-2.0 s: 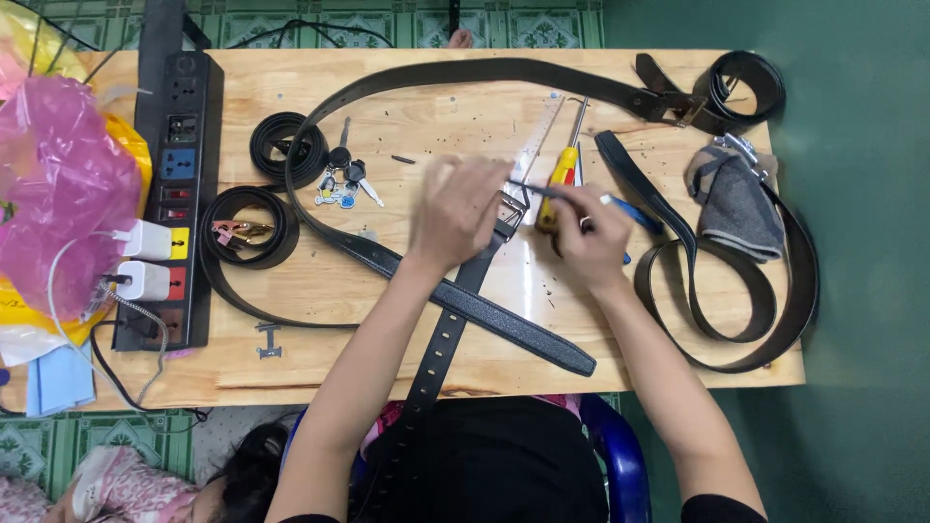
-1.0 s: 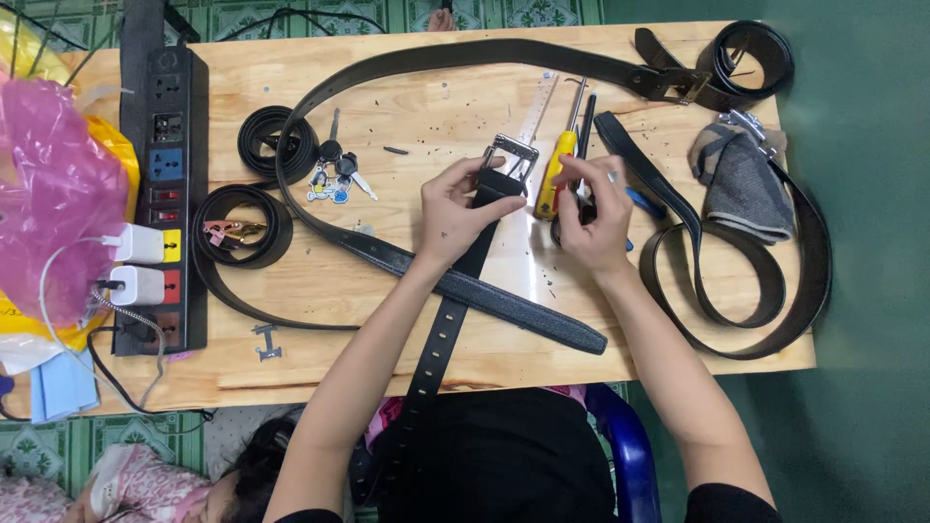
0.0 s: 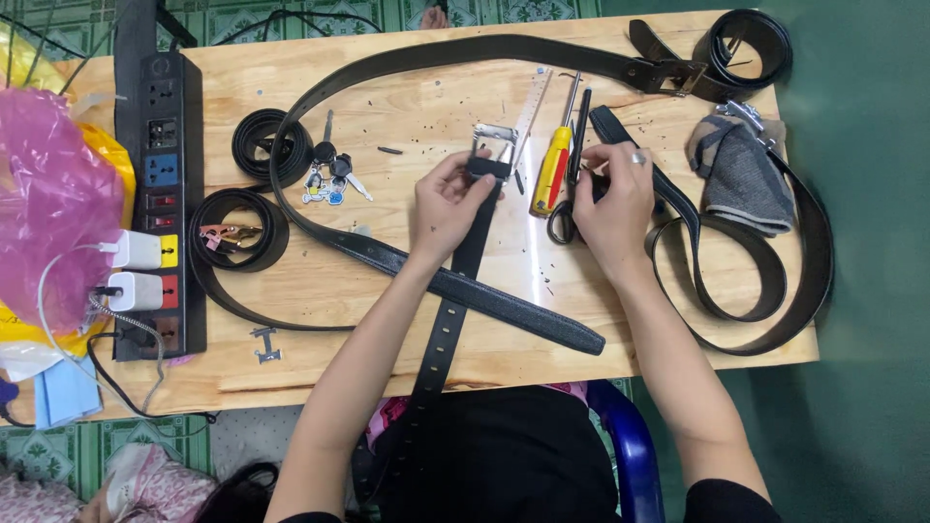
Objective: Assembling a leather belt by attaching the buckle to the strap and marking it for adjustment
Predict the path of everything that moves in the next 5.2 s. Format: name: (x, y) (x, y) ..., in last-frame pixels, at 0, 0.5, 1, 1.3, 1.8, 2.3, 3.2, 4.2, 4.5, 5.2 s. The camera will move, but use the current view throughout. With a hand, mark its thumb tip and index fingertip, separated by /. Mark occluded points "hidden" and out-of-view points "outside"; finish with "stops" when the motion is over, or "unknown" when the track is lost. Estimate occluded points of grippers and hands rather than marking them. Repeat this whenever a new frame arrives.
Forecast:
black craft knife with blue end: (580, 134) (582, 125) (587, 133) (612, 126) (619, 121) (624, 142) (606, 144) (543, 224) (540, 214) (537, 205)
small black knife cap: hidden hidden hidden hidden (583, 168) (590, 194) (618, 187) (638, 216) stops
left hand: (494, 180)/(489, 152) (491, 175)/(486, 149) (489, 169)/(489, 162) (479, 166)/(482, 166) (481, 164)/(481, 160) (482, 165)/(485, 160) (453, 159)/(489, 146) (458, 155)/(492, 134) stops
right hand: (583, 172)/(584, 160) (565, 174)/(564, 148) (569, 167)/(568, 155) (577, 153)/(582, 140) (590, 149)/(616, 137) (610, 150)/(595, 134) (599, 142)/(598, 131) (518, 214)/(514, 204) (518, 208)/(515, 199) (521, 198)/(510, 179)

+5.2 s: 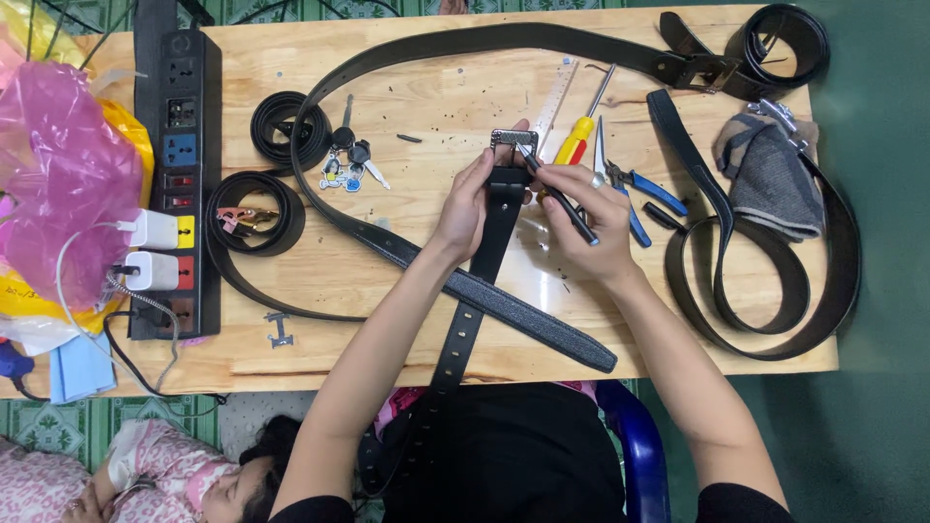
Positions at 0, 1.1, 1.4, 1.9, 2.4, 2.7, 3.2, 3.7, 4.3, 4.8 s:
left hand: (488, 148)/(520, 126) (494, 149)/(531, 135) stops

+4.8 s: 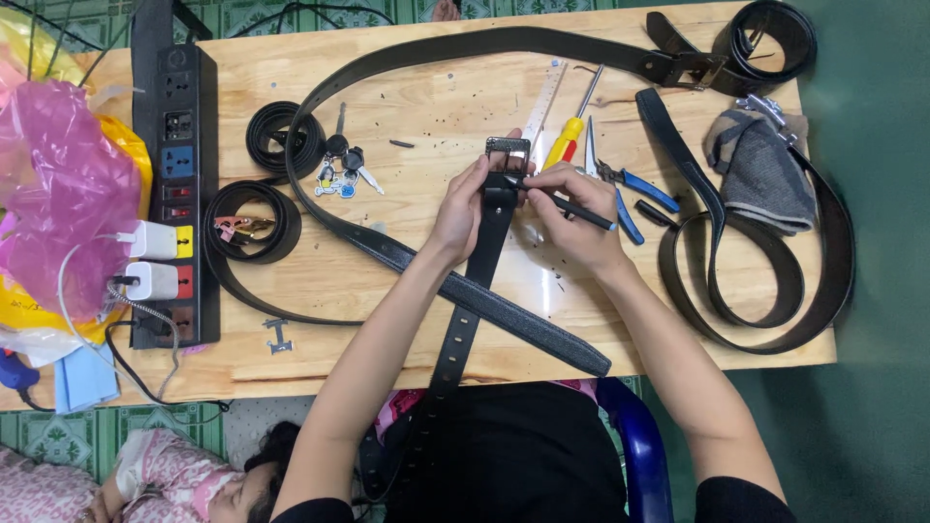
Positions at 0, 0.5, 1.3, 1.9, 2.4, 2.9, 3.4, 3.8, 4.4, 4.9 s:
black craft knife with blue end: (562, 205) (564, 209) (565, 237) (530, 251) stops
left hand: (486, 154)/(518, 141) (486, 154)/(519, 147) (462, 147)/(496, 123) (419, 146)/(499, 127) stops
right hand: (528, 186)/(522, 185) (525, 188)/(522, 190) (536, 217)/(529, 235) (502, 244)/(489, 256) stops

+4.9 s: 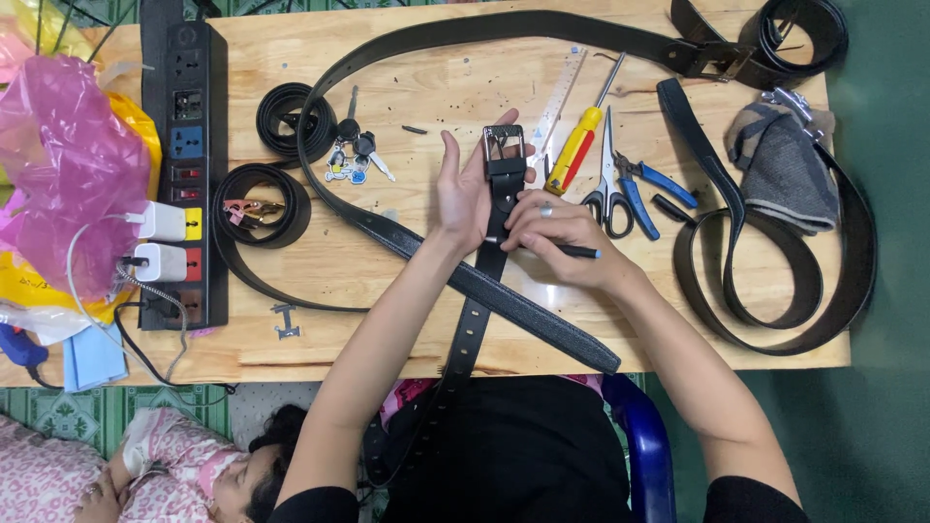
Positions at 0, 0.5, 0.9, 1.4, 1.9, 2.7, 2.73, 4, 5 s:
black craft knife with blue end: (548, 247) (546, 244) (544, 238) (544, 239) (544, 240) (541, 239) (541, 239) (542, 251) (533, 260)
left hand: (436, 132)/(512, 115) (428, 134)/(521, 112) (429, 134)/(518, 114) (430, 134)/(518, 114) (431, 134)/(518, 114) (423, 142)/(527, 112) stops
right hand: (519, 234)/(509, 251) (512, 231)/(511, 246) (514, 226)/(511, 240) (514, 225)/(510, 239) (513, 227)/(511, 242) (517, 227)/(504, 236) (516, 227)/(504, 238) (513, 239)/(505, 250) (508, 257)/(496, 256)

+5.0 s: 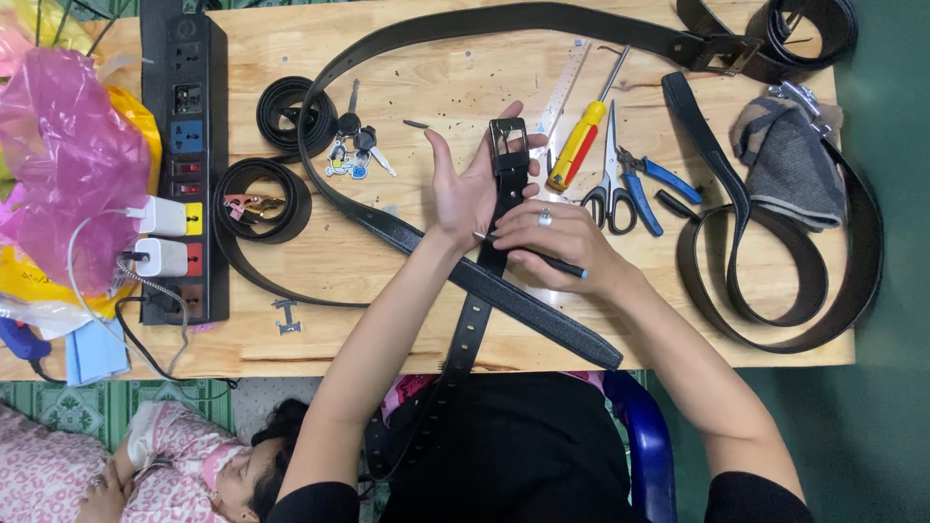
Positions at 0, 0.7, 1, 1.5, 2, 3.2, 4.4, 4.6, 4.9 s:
black craft knife with blue end: (535, 256) (538, 257) (537, 255) (535, 253) (536, 255) (536, 252) (602, 212) stops
left hand: (418, 133)/(519, 107) (421, 134)/(519, 108) (420, 133)/(520, 106) (420, 133)/(518, 107) (419, 135)/(517, 107) (438, 127)/(520, 105) (502, 135)/(526, 147) (500, 135)/(528, 146) (502, 133)/(538, 141)
right hand: (509, 252)/(497, 252) (511, 251)/(497, 251) (509, 251)/(499, 250) (510, 250)/(499, 250) (511, 250)/(497, 249) (511, 244)/(499, 249) (580, 177)/(570, 197) stops

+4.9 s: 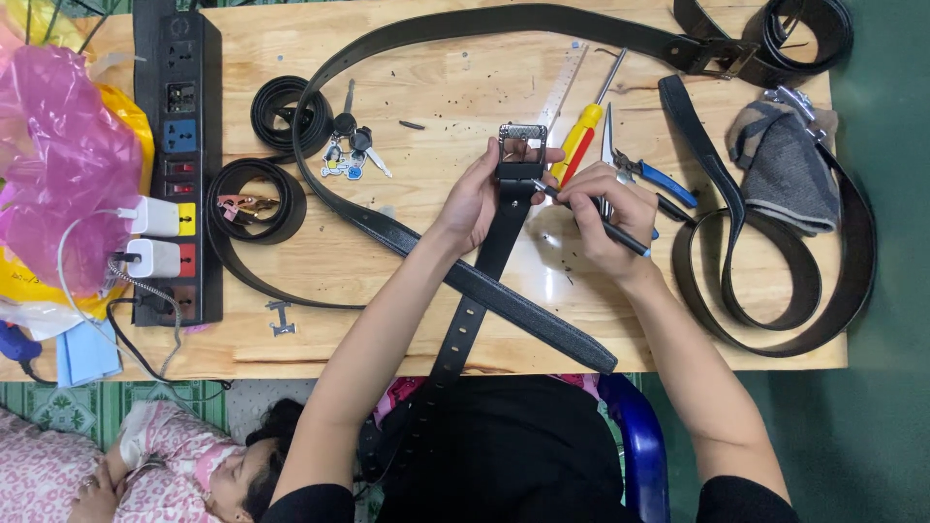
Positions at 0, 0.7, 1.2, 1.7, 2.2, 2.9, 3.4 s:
right hand: (570, 185)/(560, 203) (568, 189)/(559, 200) (563, 189)/(555, 203) (558, 191)/(550, 204) (554, 191)/(555, 187) stops

